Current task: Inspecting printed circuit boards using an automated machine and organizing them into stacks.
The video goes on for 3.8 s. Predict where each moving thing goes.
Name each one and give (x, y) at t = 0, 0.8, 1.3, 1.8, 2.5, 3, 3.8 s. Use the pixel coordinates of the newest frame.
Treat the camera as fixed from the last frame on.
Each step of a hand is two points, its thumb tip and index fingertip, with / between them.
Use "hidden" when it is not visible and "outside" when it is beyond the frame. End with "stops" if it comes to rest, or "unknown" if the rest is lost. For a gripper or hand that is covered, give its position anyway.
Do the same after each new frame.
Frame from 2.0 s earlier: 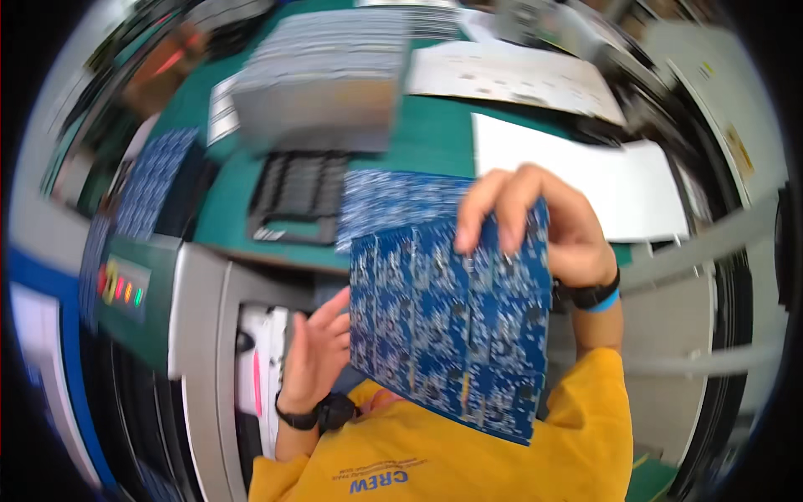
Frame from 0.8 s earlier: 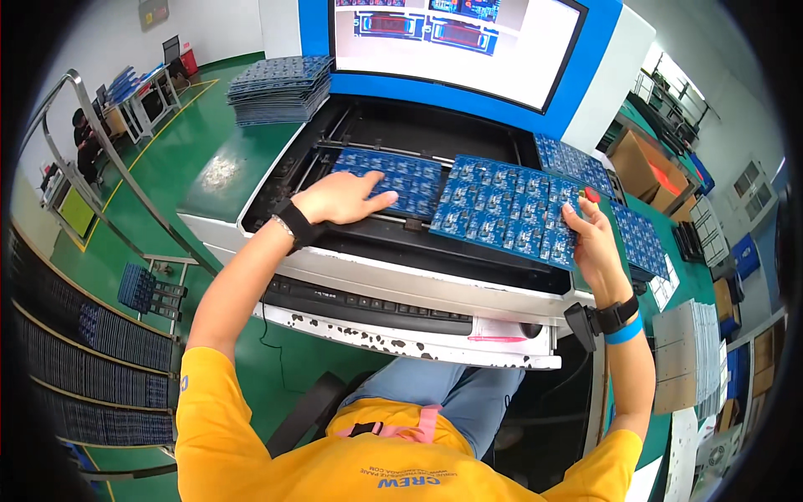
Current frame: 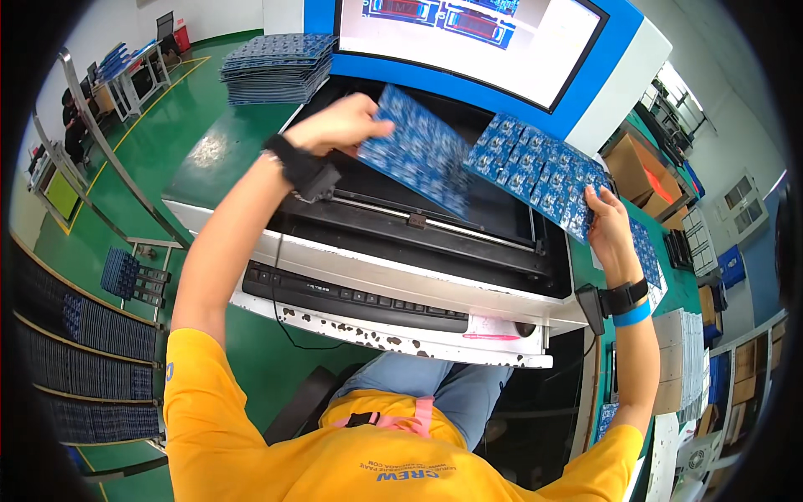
blue circuit board panel: (537, 174) (420, 182) (412, 171) (357, 156) (354, 162) stops
blue circuit board panel: (417, 148) (221, 258) (243, 253) (240, 259) (352, 309) (395, 350) (435, 373)
left hand: (387, 128)/(372, 126) (166, 297)/(170, 282) (185, 286)/(191, 273) (182, 294)/(184, 275) (272, 303)/(278, 287) (323, 329)/(331, 316) (269, 300)/(256, 283)
right hand: (587, 189)/(585, 184) (459, 178)/(459, 181) (398, 198)/(390, 189) (303, 157)/(316, 167) (596, 262)/(603, 261) (465, 377)/(470, 351) (495, 393)/(489, 385)

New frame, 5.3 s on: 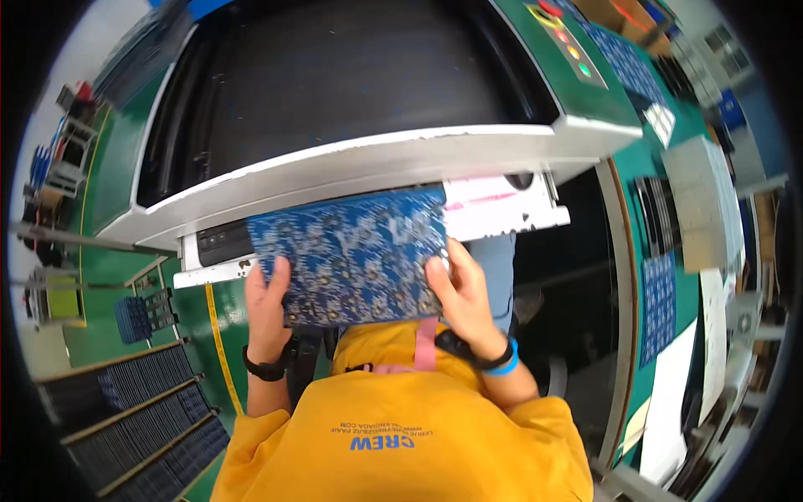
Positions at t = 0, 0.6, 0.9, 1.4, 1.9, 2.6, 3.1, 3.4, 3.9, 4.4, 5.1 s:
blue circuit board panel: (351, 256) (340, 250) (394, 261) (405, 275) (404, 262) (180, 158) (144, 120) (126, 129) hidden hidden hidden
pink marker pen: (481, 201) (496, 203) (535, 292) (497, 298) (565, 274) (541, 259) (523, 244) (497, 230) (482, 192) stops
left hand: (278, 264)/(286, 250) (265, 263)/(274, 247) (331, 270)/(334, 252) (353, 293)/(356, 269) (330, 269)/(337, 248) (137, 206)/(149, 226) (126, 160)/(123, 149) (141, 147)/(139, 132) (348, 278)/(358, 233) (540, 349)/(554, 349) (616, 340)/(626, 346)
right hand: (430, 261)/(424, 237) (508, 209)/(509, 205) (578, 266)/(505, 267) (478, 252)/(496, 272) (561, 253)/(561, 230) (537, 236)/(525, 221) (516, 229)/(518, 231) (491, 227)/(500, 220) (503, 259)/(514, 240) (644, 485)/(652, 468) outside/(687, 491)

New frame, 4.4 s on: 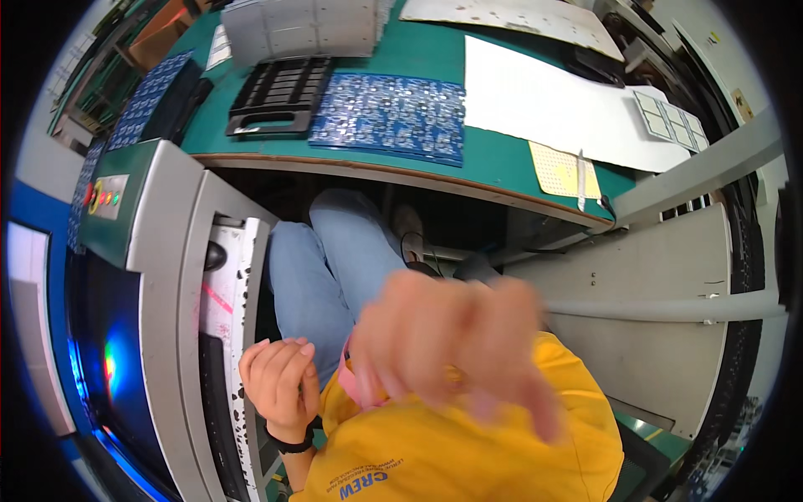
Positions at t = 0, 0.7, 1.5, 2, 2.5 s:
left hand: (303, 360)/(303, 350) (354, 233)/(367, 220) (338, 213)/(349, 195) (335, 206)/(345, 190) (317, 200)/(325, 187)
right hand: (490, 428)/(456, 401) (724, 222)/(704, 193) (568, 92)/(551, 83) (553, 104)/(547, 98) (631, 122)/(624, 125)

